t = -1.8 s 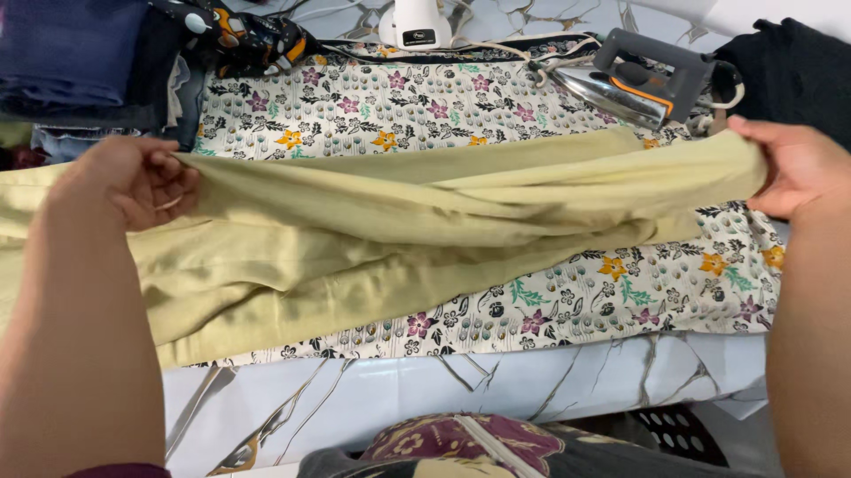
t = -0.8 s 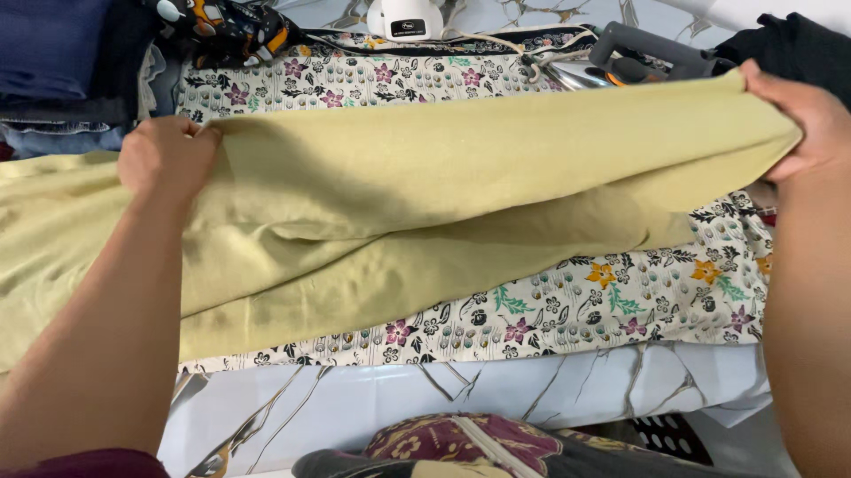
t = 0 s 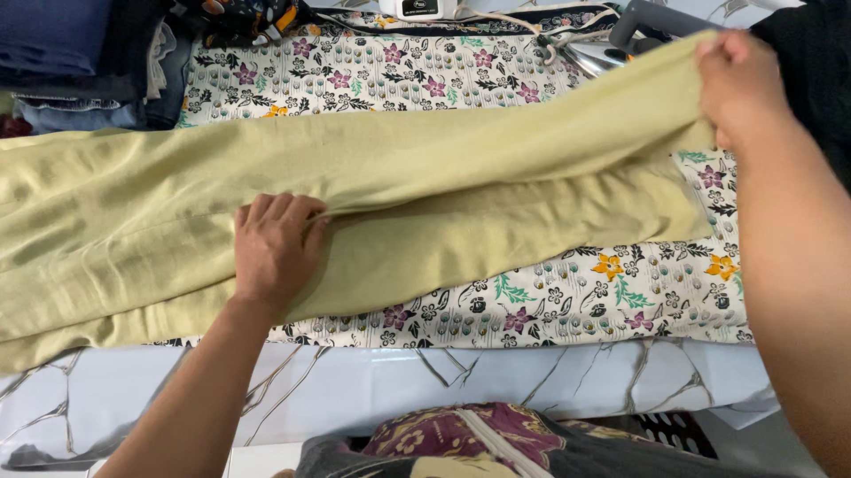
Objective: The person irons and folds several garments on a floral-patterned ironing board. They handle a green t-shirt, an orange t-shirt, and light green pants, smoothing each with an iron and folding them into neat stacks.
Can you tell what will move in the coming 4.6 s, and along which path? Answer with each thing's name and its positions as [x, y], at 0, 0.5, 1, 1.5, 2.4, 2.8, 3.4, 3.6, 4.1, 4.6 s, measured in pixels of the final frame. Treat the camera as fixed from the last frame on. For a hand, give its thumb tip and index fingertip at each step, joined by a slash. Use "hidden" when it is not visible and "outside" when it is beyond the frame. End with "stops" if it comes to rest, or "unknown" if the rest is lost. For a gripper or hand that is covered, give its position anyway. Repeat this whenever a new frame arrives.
light green pants: [273, 199] [275, 209] [275, 210] [268, 217] [299, 206] [279, 213] [270, 212] [247, 213] [284, 216] [278, 223]
left hand: [327, 218]/[320, 208] [331, 240]/[316, 236] [328, 236]/[316, 241] [287, 237]/[285, 235] outside outside outside outside outside outside
right hand: [705, 52]/[701, 62] [684, 182]/[701, 188] [712, 121]/[722, 120] [566, 185]/[584, 153] outside outside outside outside outside [165, 172]/[183, 152]

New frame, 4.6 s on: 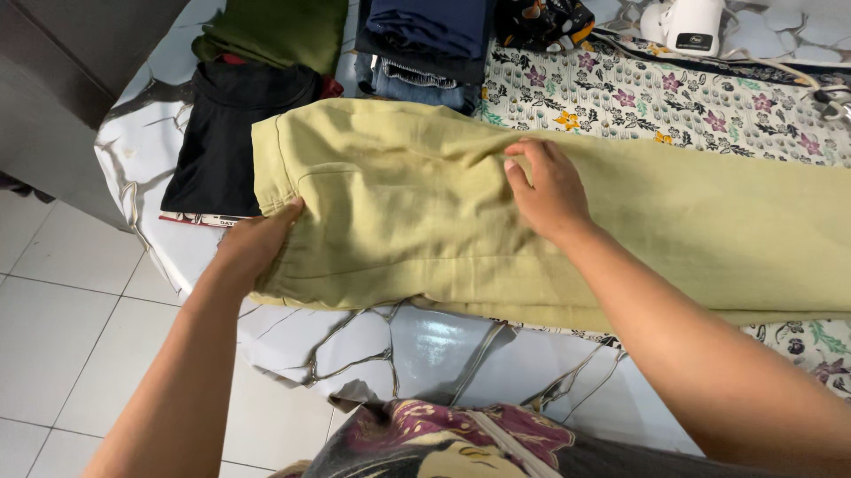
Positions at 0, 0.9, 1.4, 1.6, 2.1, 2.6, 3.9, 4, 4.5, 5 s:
light green pants: [552, 232] [543, 214] [526, 227] [526, 231] [598, 235] [572, 229] [562, 229] stops
grey and orange clothes iron: outside outside outside outside outside outside outside outside [775, 249] outside
left hand: [296, 201]/[279, 230] [229, 195]/[189, 167] [466, 198]/[446, 164] [504, 198]/[470, 161] [817, 336]/[832, 276] [827, 278]/[810, 231] [849, 245]/[840, 208] [846, 237]/[838, 207] [631, 181]/[613, 151] [627, 189]/[606, 155]
right hand: [505, 167]/[510, 149] [557, 149]/[570, 118] [785, 261]/[821, 245] outside outside outside outside outside outside outside

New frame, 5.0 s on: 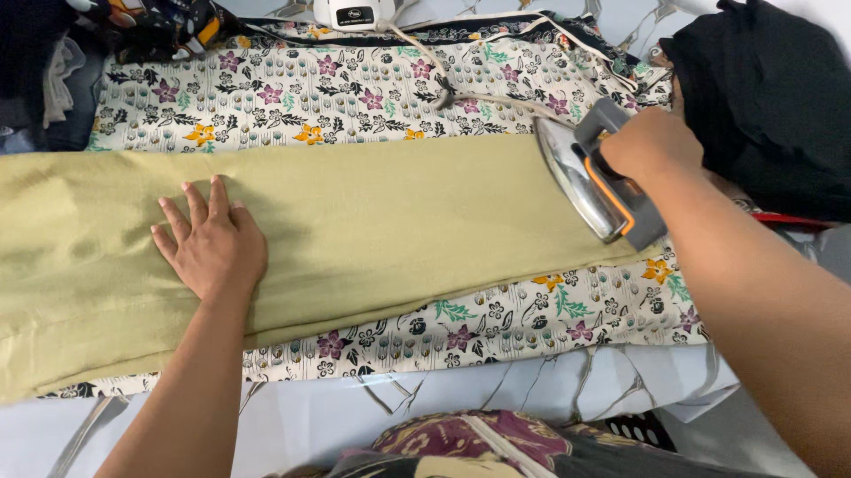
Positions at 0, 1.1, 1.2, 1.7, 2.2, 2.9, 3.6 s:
grey and orange clothes iron: [601, 179] [256, 187] [249, 185] [271, 280] [299, 196] [190, 246] [199, 258]
left hand: [238, 207]/[214, 177] [32, 292]/[11, 256] [23, 291]/[5, 256] [28, 280]/[15, 248] [38, 290]/[20, 256] outside outside
right hand: [605, 147]/[630, 141] [189, 172]/[206, 155] [182, 167]/[206, 154] [207, 281]/[225, 272] [245, 178]/[267, 166] [102, 235]/[122, 223] [103, 255]/[131, 243]

